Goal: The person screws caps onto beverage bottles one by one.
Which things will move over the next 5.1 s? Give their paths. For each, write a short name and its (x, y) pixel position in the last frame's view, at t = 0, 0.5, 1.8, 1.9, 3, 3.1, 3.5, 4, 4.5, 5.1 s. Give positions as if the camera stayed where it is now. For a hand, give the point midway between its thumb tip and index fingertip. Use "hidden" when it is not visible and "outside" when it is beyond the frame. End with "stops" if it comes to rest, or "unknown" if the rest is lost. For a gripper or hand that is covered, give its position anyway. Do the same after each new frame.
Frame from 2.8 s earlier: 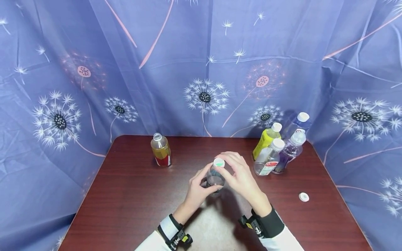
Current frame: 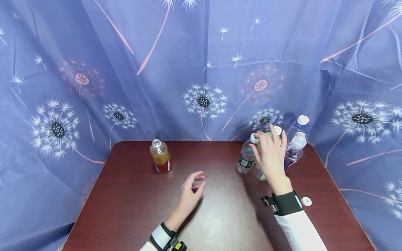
tea bottle with yellow and red label: (161, 157) (161, 157) (161, 157) (161, 157) (161, 157) (162, 157) (170, 163) (187, 173) (200, 183) (209, 189)
left hand: (207, 178) (206, 177) (208, 180) (208, 180) (157, 150) (159, 151) (169, 159) (189, 169) (201, 178) (211, 184)
right hand: (256, 139) (261, 136) (235, 173) (234, 175) (243, 180) (244, 179) (244, 180) (246, 183) (248, 186) (254, 187)

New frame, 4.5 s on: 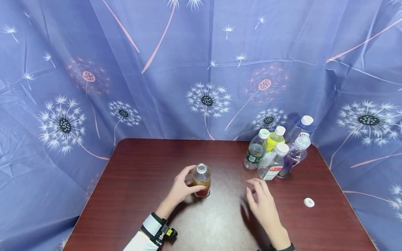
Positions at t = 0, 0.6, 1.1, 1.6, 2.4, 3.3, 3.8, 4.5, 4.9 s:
tea bottle with yellow and red label: (202, 181) (211, 187) (211, 187) (211, 187) (211, 187) (215, 187) stops
white tea bottle cap: (309, 202) (309, 202) (309, 202) (308, 201) (265, 180) (214, 174) stops
left hand: (204, 177) (213, 183) (214, 183) (213, 183) (214, 184) (218, 184) stops
right hand: (250, 186) (256, 187) (312, 190) (314, 199) (267, 180) (215, 173) stops

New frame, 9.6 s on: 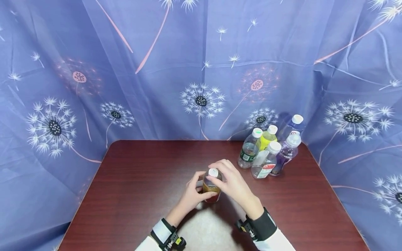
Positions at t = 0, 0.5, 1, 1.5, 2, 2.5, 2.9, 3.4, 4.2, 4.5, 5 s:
right hand: (210, 173) (210, 173) (212, 174) (212, 174) (212, 175) (213, 173) (216, 173) (216, 171) (216, 172) (214, 171) (219, 175)

